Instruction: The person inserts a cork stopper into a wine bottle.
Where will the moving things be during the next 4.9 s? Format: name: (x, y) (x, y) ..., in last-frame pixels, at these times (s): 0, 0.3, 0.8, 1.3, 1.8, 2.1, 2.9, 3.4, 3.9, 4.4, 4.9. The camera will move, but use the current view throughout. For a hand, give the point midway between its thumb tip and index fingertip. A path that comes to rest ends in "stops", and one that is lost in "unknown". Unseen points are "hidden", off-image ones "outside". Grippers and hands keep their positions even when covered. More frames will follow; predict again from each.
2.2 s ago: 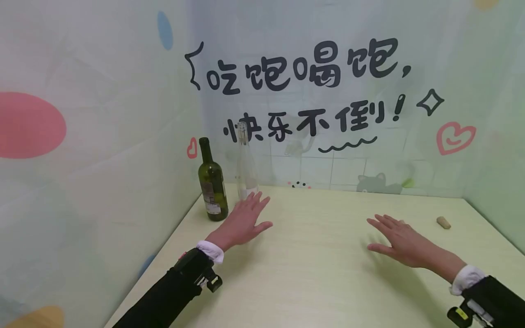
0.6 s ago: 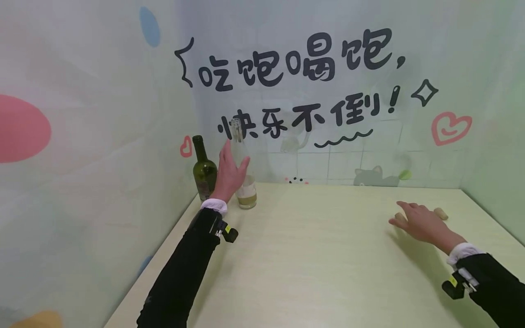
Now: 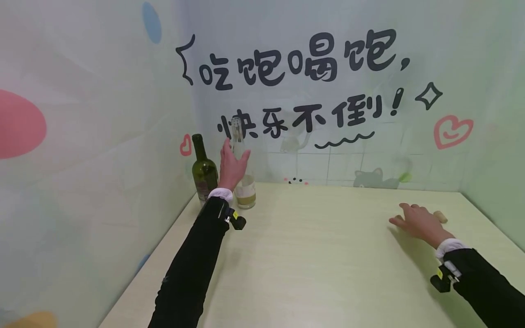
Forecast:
clear glass wine bottle: (242, 167) (242, 167) (242, 167) (242, 166) (242, 166) (242, 166) (245, 169) (253, 172) (264, 176) (276, 181) (289, 187)
cork stopper: hidden hidden hidden hidden hidden hidden (376, 203) (361, 198) (355, 191) (360, 184) (365, 182)
left hand: (236, 145) (237, 144) (238, 146) (241, 151) (242, 152) (242, 153) (246, 155) (254, 158) (266, 163) (278, 168) (291, 175)
right hand: (389, 212) (388, 212) (386, 218) (384, 218) (384, 219) (381, 217) (362, 204) (349, 200) (344, 193) (349, 186) (354, 184)

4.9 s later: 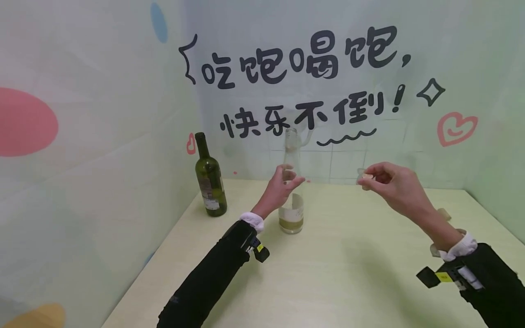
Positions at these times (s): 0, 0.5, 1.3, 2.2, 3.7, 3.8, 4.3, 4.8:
clear glass wine bottle: (291, 184) (304, 191) (323, 205) (335, 214) hidden (336, 215) stops
cork stopper: (367, 178) (368, 172) (369, 162) (361, 143) (346, 145) stops
left hand: (294, 172) (307, 181) (327, 194) (338, 204) unknown
right hand: (355, 180) (355, 175) (356, 165) (347, 148) (334, 149) stops

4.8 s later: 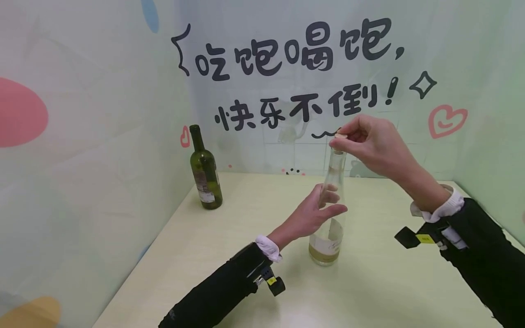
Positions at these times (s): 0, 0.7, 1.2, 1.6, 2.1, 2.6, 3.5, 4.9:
clear glass wine bottle: (331, 208) (332, 206) (333, 207) (333, 206) (332, 208) (332, 208) (332, 209) (352, 205)
cork stopper: (340, 139) (341, 137) (342, 137) (341, 141) (341, 141) (341, 141) (341, 143) (367, 142)
left hand: (334, 196) (335, 195) (336, 194) (335, 194) (323, 187) (297, 180) unknown
right hand: (329, 143) (331, 142) (331, 141) (330, 148) (330, 168) (326, 178) (320, 197) (340, 198)

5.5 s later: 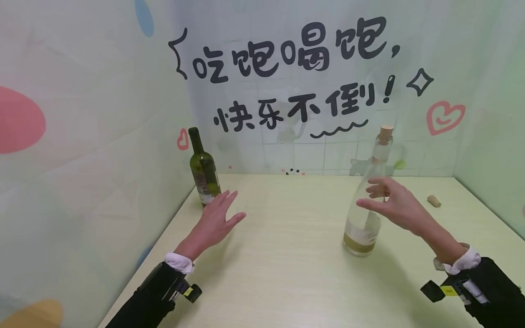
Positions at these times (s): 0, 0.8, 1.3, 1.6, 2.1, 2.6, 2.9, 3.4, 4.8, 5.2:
clear glass wine bottle: (369, 200) (389, 188) (397, 179) (401, 174) (404, 168) (409, 162) (410, 161) (412, 159) stops
cork stopper: (386, 134) (407, 125) (417, 118) (421, 115) (425, 111) (430, 107) (431, 106) (432, 104) stops
right hand: (356, 190) (374, 180) (383, 171) (386, 166) (392, 160) (398, 154) (399, 153) (401, 151) (417, 159) (424, 180)

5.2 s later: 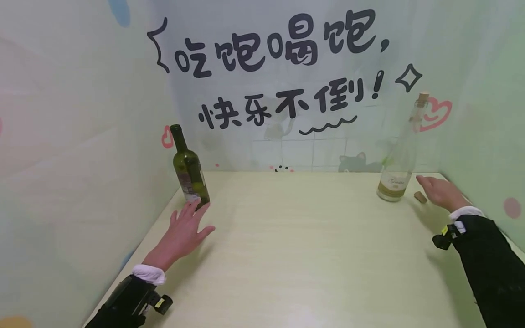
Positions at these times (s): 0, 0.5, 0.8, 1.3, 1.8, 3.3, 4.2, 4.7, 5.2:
cork stopper: (420, 197) hidden hidden hidden hidden (411, 210) (398, 209) stops
left hand: (210, 213) (195, 208) (187, 203) (176, 197) (175, 194) (178, 171) (181, 159) (184, 157) (186, 158)
right hand: (412, 177) (409, 190) (407, 194) (408, 198) (409, 201) (385, 209) (371, 210) stops

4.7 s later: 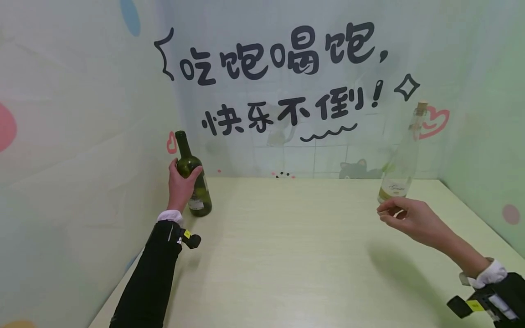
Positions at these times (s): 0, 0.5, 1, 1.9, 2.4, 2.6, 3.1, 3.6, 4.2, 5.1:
green wine bottle: (192, 176) (193, 177) (200, 180) (226, 184) (240, 187) (245, 189) (260, 194) (277, 200) (297, 211) (319, 233)
cork stopper: (399, 214) (399, 213) (399, 210) (392, 205) (386, 200) (384, 200) (384, 197) (371, 190) (365, 183) (351, 163)
left hand: (188, 162) (190, 163) (196, 165) (223, 170) (236, 173) (242, 174) (258, 180) (275, 186) (295, 196) (318, 218)
right hand: (372, 214) (372, 212) (373, 209) (373, 207) (371, 202) (371, 202) (371, 200) (359, 192) (354, 185) (341, 165)

